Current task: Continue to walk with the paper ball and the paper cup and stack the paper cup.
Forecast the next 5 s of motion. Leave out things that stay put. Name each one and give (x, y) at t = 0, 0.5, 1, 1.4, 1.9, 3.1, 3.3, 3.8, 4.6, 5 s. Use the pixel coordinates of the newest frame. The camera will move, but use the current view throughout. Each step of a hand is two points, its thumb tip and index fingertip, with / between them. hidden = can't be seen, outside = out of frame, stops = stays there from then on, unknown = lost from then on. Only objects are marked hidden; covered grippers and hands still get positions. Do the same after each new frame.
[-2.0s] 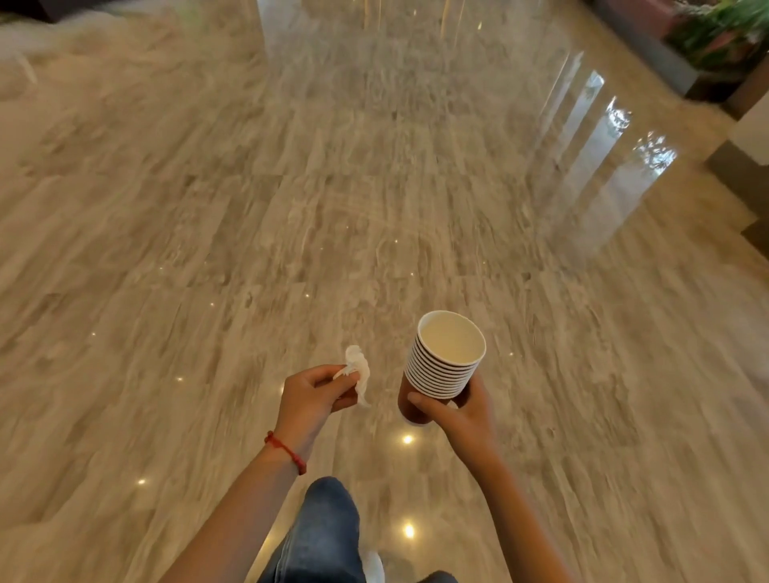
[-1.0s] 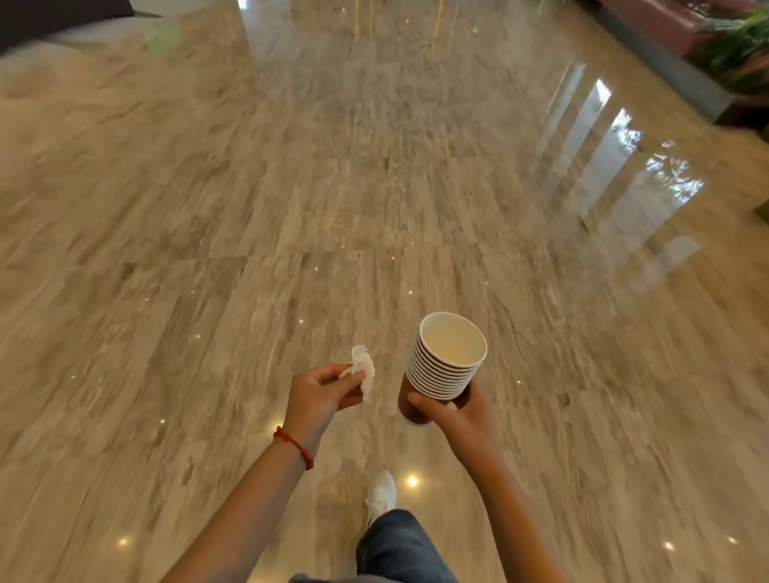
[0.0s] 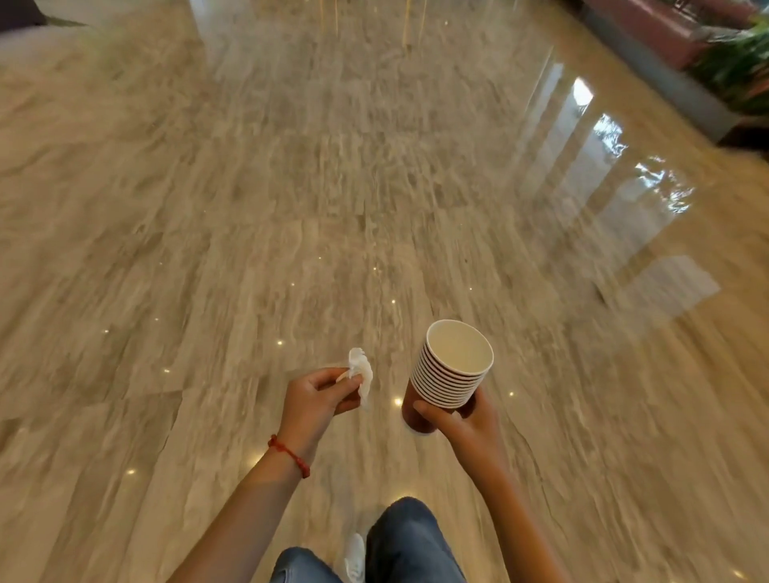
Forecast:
stack of red paper cups: (447, 375) (430, 191) (422, 117) (430, 76) (471, 53) (540, 55) (556, 59) (621, 60) (716, 63) outside
crumpled white paper ball: (359, 371) (376, 192) (384, 117) (396, 72) (440, 53) (527, 43) (544, 48) (604, 46) (697, 50) (753, 59)
left hand: (359, 375)/(362, 369) (375, 198)/(377, 192) (383, 120)/(384, 117) (395, 74)/(396, 72) (438, 54)/(439, 54) (526, 44)/(527, 45) (542, 48)/(543, 50) (603, 48)/(605, 46) (695, 51)/(697, 52) (751, 61)/(755, 58)
right hand: (415, 407)/(439, 370) (412, 210)/(427, 190) (406, 129)/(419, 117) (413, 86)/(427, 77) (454, 59)/(469, 55) (523, 56)/(540, 56) (540, 60)/(557, 59) (603, 62)/(621, 60) (697, 63)/(714, 65) (754, 73)/outside

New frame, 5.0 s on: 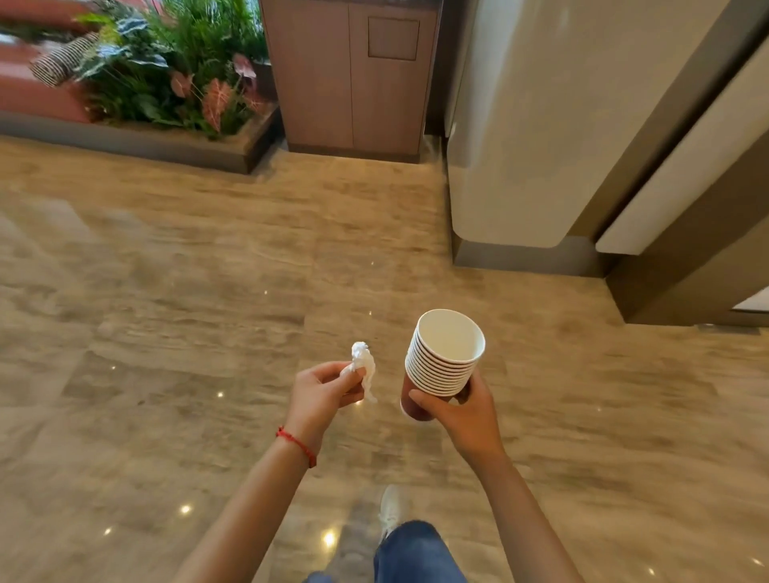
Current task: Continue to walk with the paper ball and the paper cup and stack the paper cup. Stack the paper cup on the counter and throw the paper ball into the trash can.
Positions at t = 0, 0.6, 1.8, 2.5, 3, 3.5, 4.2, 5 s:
stack of red paper cups: (440, 364) (438, 161) (426, 16) outside outside outside outside outside
crumpled white paper ball: (362, 364) (390, 183) (395, 40) outside outside outside outside outside
left hand: (362, 369)/(368, 368) (390, 185)/(392, 183) (395, 39)/(396, 41) outside outside outside outside outside
right hand: (412, 399)/(436, 367) (421, 203)/(436, 183) (415, 49)/(425, 36) (400, 2)/outside outside outside outside outside

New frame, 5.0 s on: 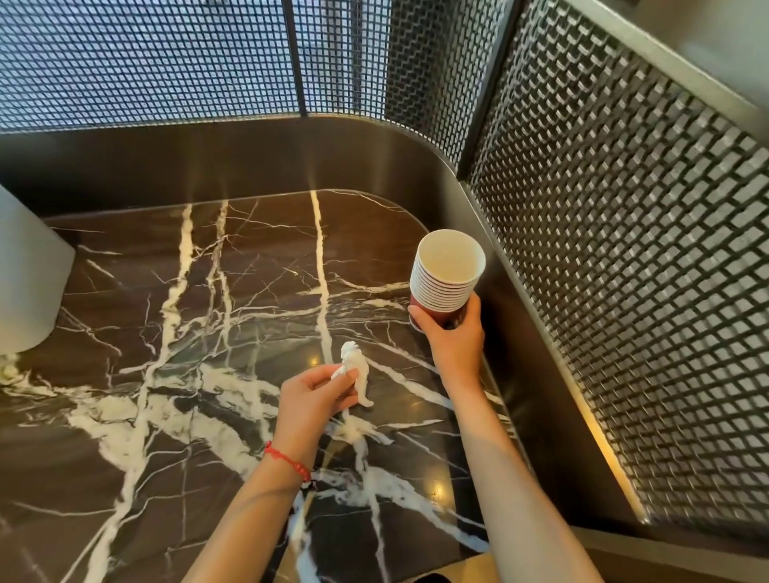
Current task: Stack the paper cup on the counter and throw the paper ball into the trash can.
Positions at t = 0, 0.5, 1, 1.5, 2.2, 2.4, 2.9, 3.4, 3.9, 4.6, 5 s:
stack of red paper cups: (443, 279) (444, 276) (441, 257) (427, 223) (414, 196) (410, 192) (409, 190) (410, 191) (404, 186) stops
crumpled white paper ball: (354, 367) (352, 372) (347, 351) (346, 306) (342, 284) (342, 281) (338, 284) (339, 288) (339, 308) (309, 409) outside
left hand: (355, 368)/(362, 365) (352, 373)/(358, 370) (347, 353)/(352, 350) (346, 312)/(353, 305) (343, 287)/(347, 283) (342, 283)/(347, 281) (339, 286)/(343, 279) (340, 290)/(344, 286) (340, 310)/(344, 308) (307, 409)/(314, 410) outside
right hand: (408, 309)/(449, 281) (410, 306)/(451, 279) (410, 284)/(447, 259) (397, 244)/(433, 224) (386, 216)/(422, 201) (383, 210)/(420, 196) (381, 212)/(418, 194) (392, 223)/(426, 209) (385, 273)/(406, 240) (379, 389)/(401, 338) (419, 549)/(439, 482)

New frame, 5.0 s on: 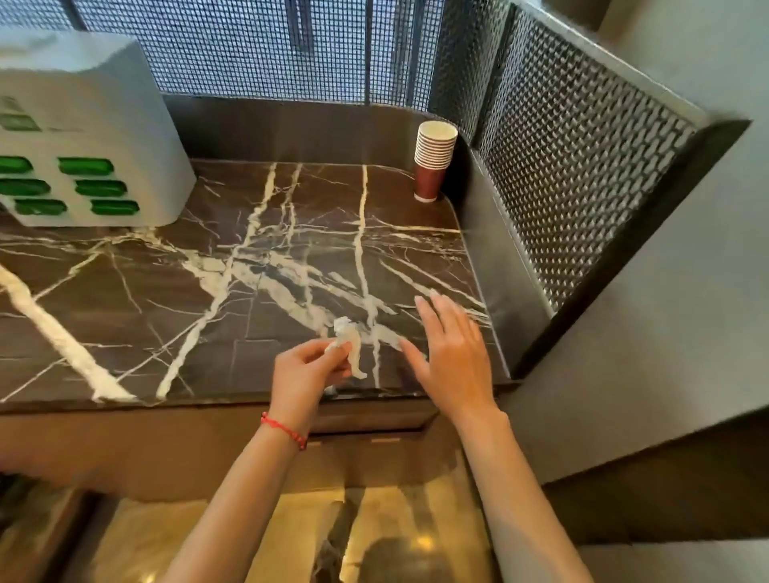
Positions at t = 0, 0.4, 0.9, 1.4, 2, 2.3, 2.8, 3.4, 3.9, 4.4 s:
crumpled white paper ball: (347, 341) (345, 418) (318, 484) (324, 471) (333, 452) (342, 448) (348, 434) (345, 408) hidden hidden
brown rectangular trash bin flap: (370, 417) (370, 417) (370, 417) (370, 417) (370, 417) (359, 407) (360, 397) (362, 398) (361, 401) (360, 417)
left hand: (348, 342)/(353, 344) (345, 418)/(352, 417) (321, 481)/(326, 487) (326, 469)/(332, 474) (333, 452)/(336, 450) (342, 448)/(344, 447) (348, 433)/(353, 440) (342, 410)/(345, 415) (344, 424)/(344, 417) (346, 463)/(338, 432)
right hand: (403, 339)/(422, 300) (414, 417)/(432, 371) (388, 482)/(408, 436) (384, 472)/(399, 436) (378, 458)/(386, 429) (382, 450)/(388, 420) (375, 441)/(384, 404) (369, 439)/(384, 402) (370, 443)/(382, 405) (372, 467)/(384, 430)

